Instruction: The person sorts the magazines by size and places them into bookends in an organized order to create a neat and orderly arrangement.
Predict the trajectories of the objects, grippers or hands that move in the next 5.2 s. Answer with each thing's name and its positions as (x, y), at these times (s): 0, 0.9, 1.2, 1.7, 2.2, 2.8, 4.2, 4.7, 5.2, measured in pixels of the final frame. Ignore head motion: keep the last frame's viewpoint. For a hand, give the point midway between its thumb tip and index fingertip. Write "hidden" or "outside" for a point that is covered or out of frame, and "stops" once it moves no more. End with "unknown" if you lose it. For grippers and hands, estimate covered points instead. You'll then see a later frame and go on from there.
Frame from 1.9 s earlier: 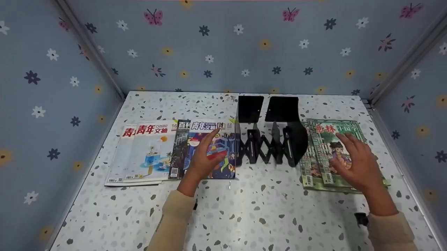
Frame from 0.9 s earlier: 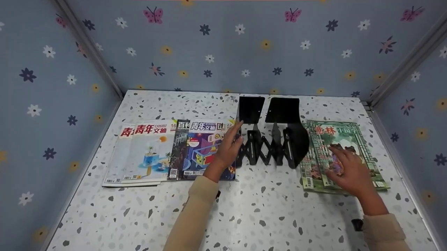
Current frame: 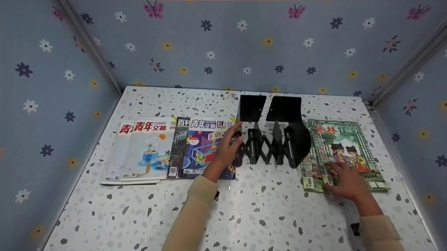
green illustrated magazine: (347, 153) (349, 153) (349, 153) (349, 153) (350, 153) (352, 153) (354, 134) (352, 118) (350, 100)
right hand: (318, 171) (318, 168) (316, 166) (318, 159) (317, 157) (324, 150) (349, 144) (353, 139) (349, 134)

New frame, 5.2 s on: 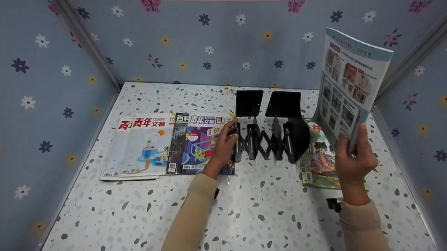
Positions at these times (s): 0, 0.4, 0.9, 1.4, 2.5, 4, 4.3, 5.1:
green illustrated magazine: (349, 93) (341, 80) (298, 84) (299, 84) (285, 101) (294, 114) (287, 114) (283, 116)
right hand: (348, 127) (337, 123) (304, 120) (299, 119) (283, 133) (283, 135) (280, 135) (277, 141)

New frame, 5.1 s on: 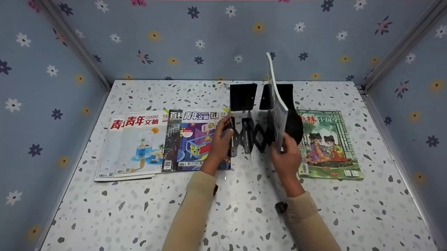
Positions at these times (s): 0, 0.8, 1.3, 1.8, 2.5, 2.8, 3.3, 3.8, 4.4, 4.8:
right hand: (272, 134) (273, 137) (292, 142) (300, 145) (292, 159) (291, 161) (292, 159) (294, 155) (296, 154) (295, 150)

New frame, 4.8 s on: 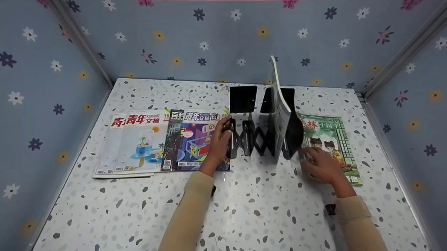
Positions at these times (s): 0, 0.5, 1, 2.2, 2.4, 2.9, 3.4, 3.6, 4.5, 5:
green illustrated magazine: (328, 148) (328, 148) (328, 148) (330, 147) (332, 148) (334, 148) (338, 145) (338, 142) (332, 117) (333, 101)
right hand: (295, 154) (293, 154) (296, 148) (302, 140) (300, 140) (304, 136) (312, 135) (316, 133) (330, 124) (334, 119)

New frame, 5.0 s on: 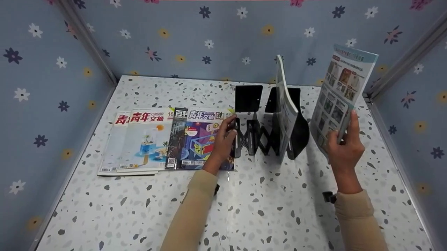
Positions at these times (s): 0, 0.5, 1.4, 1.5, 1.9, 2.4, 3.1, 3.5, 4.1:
green illustrated magazine: (341, 101) (344, 76) (316, 79) (315, 79) (307, 83) (301, 90) (298, 96) (297, 99) (294, 103)
right hand: (342, 119) (337, 117) (309, 120) (308, 120) (302, 121) (297, 123) (294, 126) (293, 129) (292, 131)

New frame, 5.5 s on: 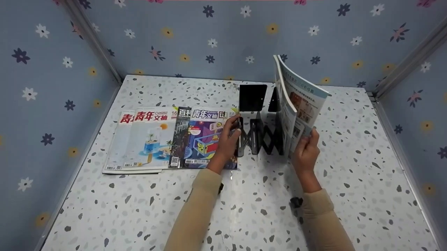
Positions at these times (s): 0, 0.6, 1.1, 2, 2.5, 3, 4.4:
green illustrated magazine: (302, 109) (299, 111) (292, 110) (280, 113) stops
left hand: (234, 119) (235, 119) (235, 119) (236, 120) (236, 119) (236, 118) (199, 148)
right hand: (301, 129) (294, 133) (287, 136) (298, 136) (306, 123) stops

